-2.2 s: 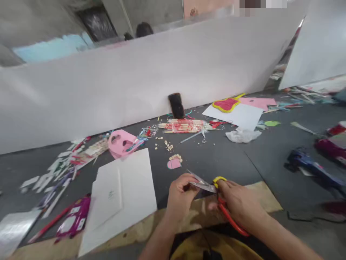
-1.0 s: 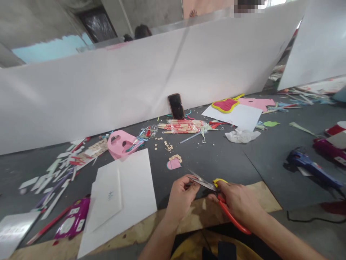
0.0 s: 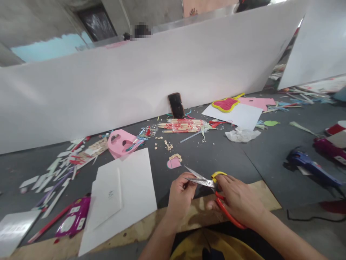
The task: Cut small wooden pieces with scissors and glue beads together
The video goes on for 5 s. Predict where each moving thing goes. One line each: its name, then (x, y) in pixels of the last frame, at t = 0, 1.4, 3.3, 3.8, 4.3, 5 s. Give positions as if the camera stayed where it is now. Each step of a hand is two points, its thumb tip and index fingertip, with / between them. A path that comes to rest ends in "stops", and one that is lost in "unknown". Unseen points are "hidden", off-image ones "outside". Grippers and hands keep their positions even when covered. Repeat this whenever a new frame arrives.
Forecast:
scissors with red and yellow handles: (214, 185) (234, 179) (238, 172) stops
thin wooden stick: hidden (198, 178) hidden hidden (147, 207) (217, 207)
right hand: (213, 197)/(217, 188) (228, 182)/(236, 186) (206, 133)/(206, 131) (198, 142)/(199, 138) (214, 146)/(214, 143) (221, 210)/(215, 200)

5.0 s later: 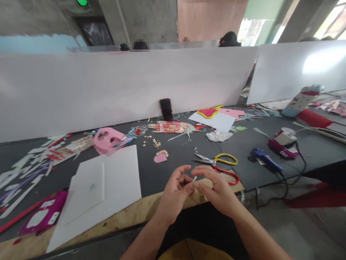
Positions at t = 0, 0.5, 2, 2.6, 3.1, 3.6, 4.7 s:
scissors with red and yellow handles: (214, 162) (214, 162) (214, 162) (214, 162) (214, 162) (235, 159) (200, 183)
thin wooden stick: (194, 181) (200, 175) (186, 172) (187, 174) (179, 167) (180, 168) hidden
left hand: (196, 180)/(191, 168) (197, 174)/(201, 176) (186, 168)/(187, 170) (183, 168)/(186, 171) (180, 168)/(181, 169) (180, 168)/(180, 169) (185, 170)/(186, 173)
right hand: (196, 182)/(192, 176) (205, 174)/(204, 170) unknown

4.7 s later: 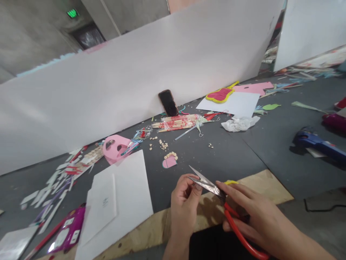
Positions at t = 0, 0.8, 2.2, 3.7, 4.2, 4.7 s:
scissors with red and yellow handles: (223, 196) (222, 197) (218, 192) (218, 190) (219, 186) (220, 181)
left hand: (199, 182)/(202, 183) (198, 184)/(201, 187) (193, 171)/(196, 177) (194, 173)/(197, 182) (193, 172)/(196, 178) (194, 170)/(196, 175)
right hand: (227, 214)/(216, 183) (227, 212)/(215, 183) (215, 200)/(204, 180) (220, 194)/(208, 178) unknown

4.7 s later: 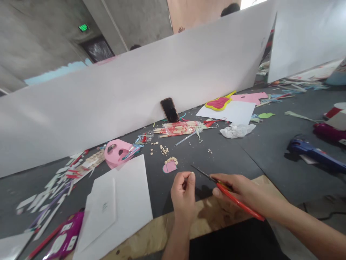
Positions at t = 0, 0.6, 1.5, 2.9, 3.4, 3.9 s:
scissors with red and yellow handles: (217, 184) (236, 166) (244, 170) hidden hidden (244, 167)
thin wooden stick: hidden (190, 176) hidden hidden (193, 108) (185, 140)
left hand: (193, 174)/(195, 179) (196, 175)/(194, 172) (189, 137)/(189, 138) (192, 111)/(189, 111) (195, 110)/(196, 111) (196, 139)/(194, 142)
right hand: (216, 188)/(213, 184) (242, 174)/(236, 160) (250, 179)/(244, 165) unknown

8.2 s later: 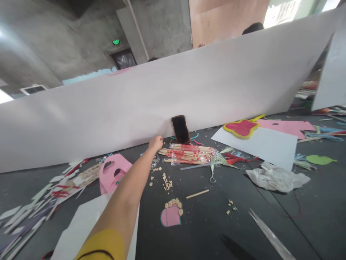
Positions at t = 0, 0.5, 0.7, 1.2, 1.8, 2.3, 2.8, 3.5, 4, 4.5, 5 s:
left hand: (164, 142)/(163, 139) (167, 144)/(165, 141) (167, 143)/(166, 140) (214, 257)/outside outside outside outside outside outside outside outside

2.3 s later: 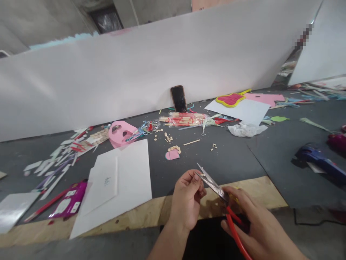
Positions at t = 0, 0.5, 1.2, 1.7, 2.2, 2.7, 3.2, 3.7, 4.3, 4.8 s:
short wooden piece: (201, 176) (202, 174) (205, 179) (207, 178) (205, 178) (205, 178) (204, 178) (204, 179) (205, 182) (207, 183)
left hand: (201, 173)/(200, 176) (203, 174)/(206, 178) (206, 176)/(207, 181) (204, 177)/(207, 183) (203, 178)/(206, 183) (202, 178)/(206, 185) (201, 179)/(204, 182) (202, 180)/(206, 186) (202, 182)/(207, 187) (204, 182)/(207, 189)
right hand: (227, 217)/(222, 190) (225, 211)/(221, 187) (225, 213)/(222, 184) (224, 210)/(219, 185) (223, 211)/(220, 183) (223, 211)/(217, 184) (221, 212)/(218, 184) (225, 210)/(217, 185) (219, 214)/(232, 208) (221, 211)/(231, 205)

